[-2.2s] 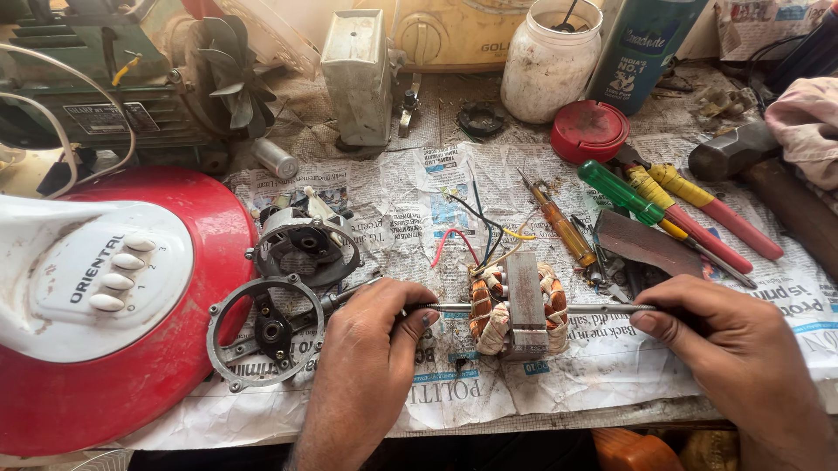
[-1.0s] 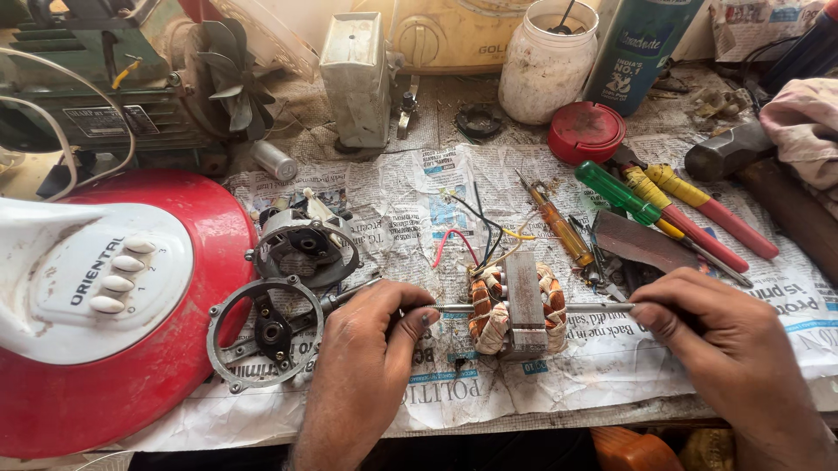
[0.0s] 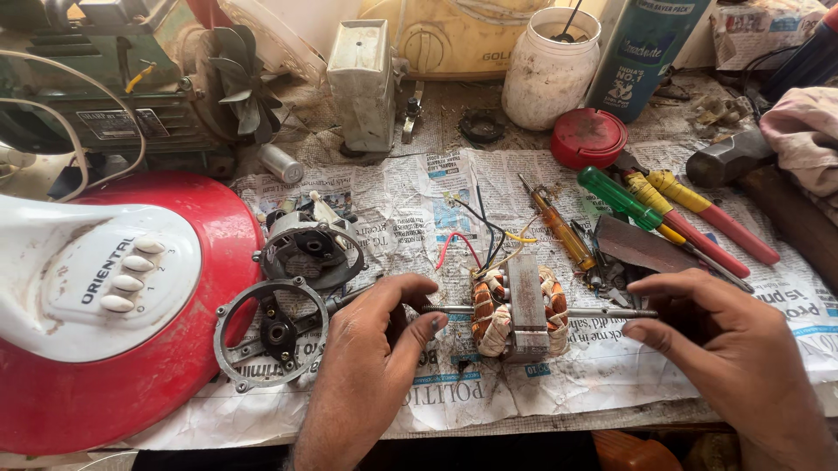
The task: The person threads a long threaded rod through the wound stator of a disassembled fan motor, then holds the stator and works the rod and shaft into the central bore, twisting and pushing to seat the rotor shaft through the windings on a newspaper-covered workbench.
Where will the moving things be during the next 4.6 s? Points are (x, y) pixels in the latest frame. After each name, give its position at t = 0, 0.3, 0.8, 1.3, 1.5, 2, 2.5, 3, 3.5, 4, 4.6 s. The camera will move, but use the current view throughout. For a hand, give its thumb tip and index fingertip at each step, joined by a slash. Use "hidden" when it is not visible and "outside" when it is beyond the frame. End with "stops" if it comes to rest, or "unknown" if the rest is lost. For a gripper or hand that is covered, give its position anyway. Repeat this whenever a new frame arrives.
left hand: (438, 317)/(429, 288) (436, 314)/(430, 302) (437, 318)/(434, 294) (441, 323)/(434, 290) (437, 311)/(433, 302) (440, 326)/(432, 289) (441, 320)/(435, 289) (439, 311)/(435, 307) (436, 313)/(433, 307) (440, 313)/(437, 299) (435, 319)/(434, 297)
right hand: (635, 330)/(636, 297) (643, 324)/(638, 308) (633, 331)/(632, 306) (631, 337)/(638, 303) (637, 328)/(635, 310) (626, 332)/(632, 303) (645, 314)/(640, 300) (648, 311)/(639, 315) (638, 322)/(640, 313) (634, 332)/(638, 311) (638, 332)/(637, 308)

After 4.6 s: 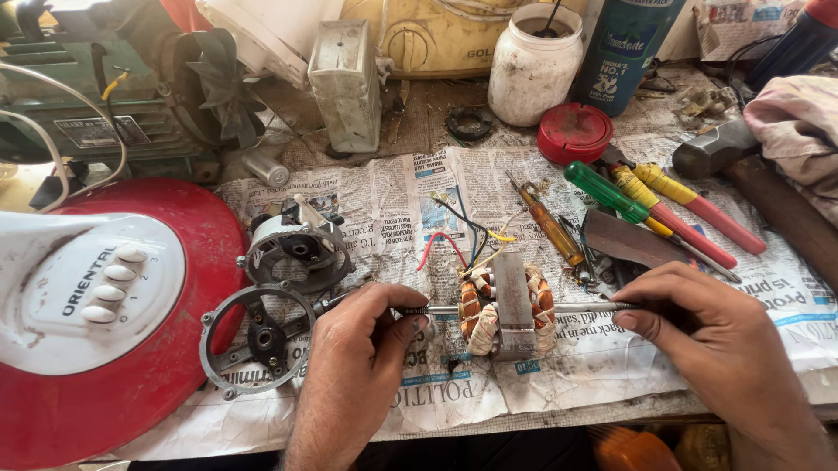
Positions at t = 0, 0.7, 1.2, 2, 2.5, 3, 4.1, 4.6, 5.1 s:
copper-wound motor stator: (508, 309) (508, 309) (508, 309) (508, 309) (508, 309) (508, 309) (510, 313) (507, 315) (523, 325)
left hand: (416, 320)/(416, 298) (423, 316)/(420, 302) (422, 318)/(425, 304) (421, 316)/(422, 303) (420, 320)/(421, 302) (420, 320)/(420, 300) (513, 377)/(405, 217) (511, 380)/(405, 224) (573, 390)/(400, 260)
right hand: (622, 327)/(621, 303) (626, 322)/(628, 305) (622, 330)/(622, 304) (636, 322)/(632, 310) (631, 323)/(629, 305) (633, 323)/(628, 307) (612, 332)/(574, 293) (591, 331)/(560, 294) (603, 334)/(577, 296)

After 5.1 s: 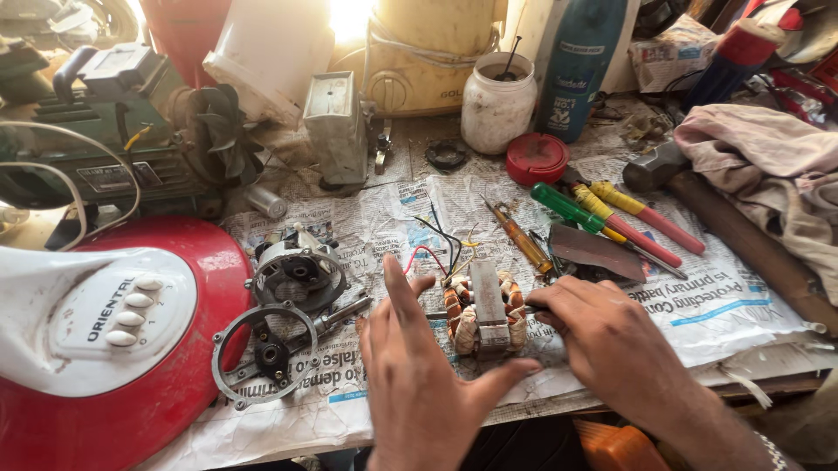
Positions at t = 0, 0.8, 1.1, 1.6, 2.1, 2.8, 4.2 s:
copper-wound motor stator: (486, 311) (499, 296) (508, 296) (506, 299) (505, 299) (495, 298) (465, 311)
rotor with long threaded steel shaft: (530, 310) (538, 334) (547, 332) (532, 329) (538, 334) (530, 320) (496, 322)
left hand: (532, 366)/(383, 263) (504, 346)/(409, 239) (516, 344)/(422, 237) (513, 347)/(418, 241) (513, 348)/(418, 242) (508, 348)/(486, 265) (496, 344)/(441, 267)
right hand: (560, 322)/(537, 292) (552, 356)/(565, 337) (564, 355)/(577, 334) (549, 351)/(548, 325) (563, 358)/(557, 330) (541, 338)/(545, 317) (489, 321)/(501, 304)

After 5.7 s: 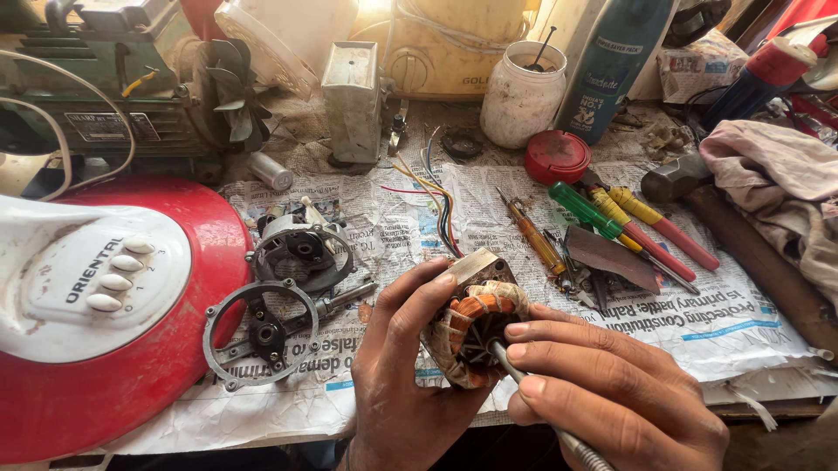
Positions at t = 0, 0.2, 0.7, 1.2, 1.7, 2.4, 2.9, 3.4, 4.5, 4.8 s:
copper-wound motor stator: (477, 323) (472, 323) (471, 323) (469, 322) (472, 323) (452, 311) (457, 331) (467, 340) stops
rotor with long threaded steel shaft: (511, 366) (504, 366) (502, 363) (503, 353) (508, 360) (456, 321) (427, 351) (443, 371) (454, 357) (468, 355)
left hand: (505, 352)/(447, 277) (502, 350)/(444, 277) (503, 351)/(445, 275) (507, 352)/(446, 270) (508, 354)/(446, 272) (500, 348)/(425, 258) (498, 380)/(434, 266) (499, 396)/(448, 274) (496, 396)/(459, 276) (502, 392)/(460, 275)
right hand: (503, 409)/(529, 372) (491, 401)/(513, 360) (495, 395)/(520, 357) (492, 367)/(511, 337) (494, 382)/(526, 335) (581, 315)/(609, 290) (495, 330)/(480, 299) (490, 326)/(484, 308) (486, 345)/(487, 326) (477, 351)/(474, 323)

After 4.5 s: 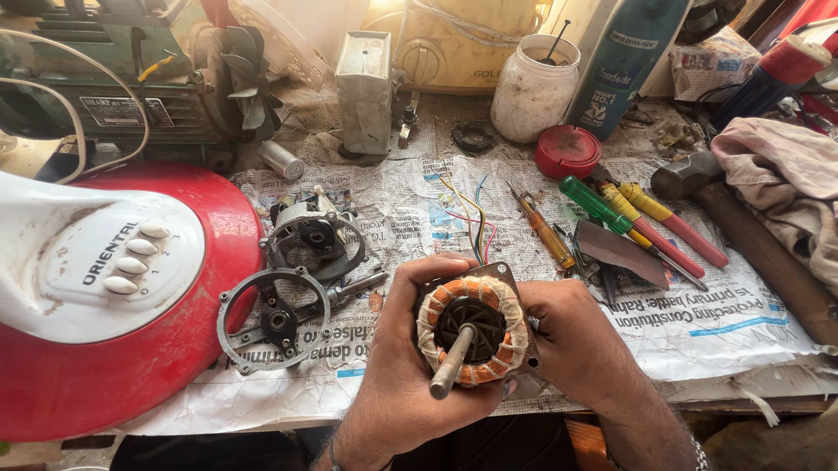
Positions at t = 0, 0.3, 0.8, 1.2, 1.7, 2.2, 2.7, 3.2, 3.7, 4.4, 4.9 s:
copper-wound motor stator: (473, 326) (474, 324) (476, 319) (482, 321) (485, 318) (481, 318) (475, 327) (439, 311) (447, 307) (466, 308) (471, 311)
rotor with long threaded steel shaft: (458, 348) (473, 345) (502, 344) (519, 345) (514, 340) (507, 340) (517, 370) (498, 340) (503, 337) (512, 335) (505, 333)
left hand: (501, 387)/(466, 266) (508, 383)/(467, 264) (508, 363)/(459, 261) (514, 355)/(470, 268) (508, 355)/(469, 268) (502, 355)/(461, 267) (506, 343)/(446, 292) (479, 318)/(434, 292) (476, 327)/(438, 280) (497, 330)/(441, 261) (500, 334)/(450, 261)
right hand: (491, 337)/(491, 318) (482, 343)/(479, 315) (522, 283)/(513, 252) (555, 367)/(539, 315) (548, 368)/(549, 344) (546, 384)/(547, 355) (604, 470)/(579, 416) (534, 376)/(542, 342) (524, 366)/(551, 334) (539, 359)/(555, 341) (554, 375)/(550, 350)

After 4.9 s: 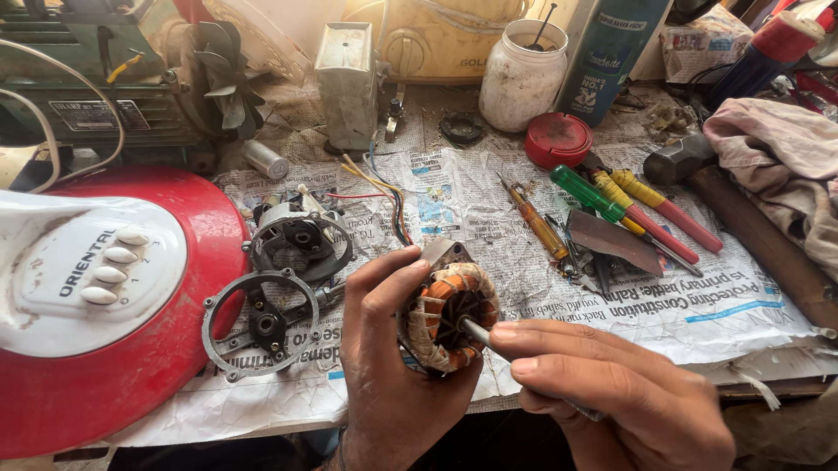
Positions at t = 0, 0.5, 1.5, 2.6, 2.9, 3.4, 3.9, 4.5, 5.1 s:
copper-wound motor stator: (448, 311) (458, 313) (457, 310) (466, 310) stops
rotor with long threaded steel shaft: (482, 335) (493, 336) (504, 335) (504, 327) (507, 328) (510, 324) (510, 325) (522, 331) (512, 326)
left hand: (481, 334)/(422, 260) (486, 338)/(433, 261) (481, 342)/(434, 258) (489, 347)/(444, 259) (491, 345)/(446, 258) (492, 343)/(450, 256) (493, 344)/(450, 256) (496, 346)/(455, 260) (495, 345)/(449, 256)
right hand: (533, 378)/(528, 352) (531, 390)/(541, 347) (546, 394)/(558, 334) (564, 364)/(567, 337) (559, 381)/(562, 328) (568, 371)/(569, 328) (561, 365)/(563, 334) (548, 382)/(576, 327) (557, 369)/(567, 326)

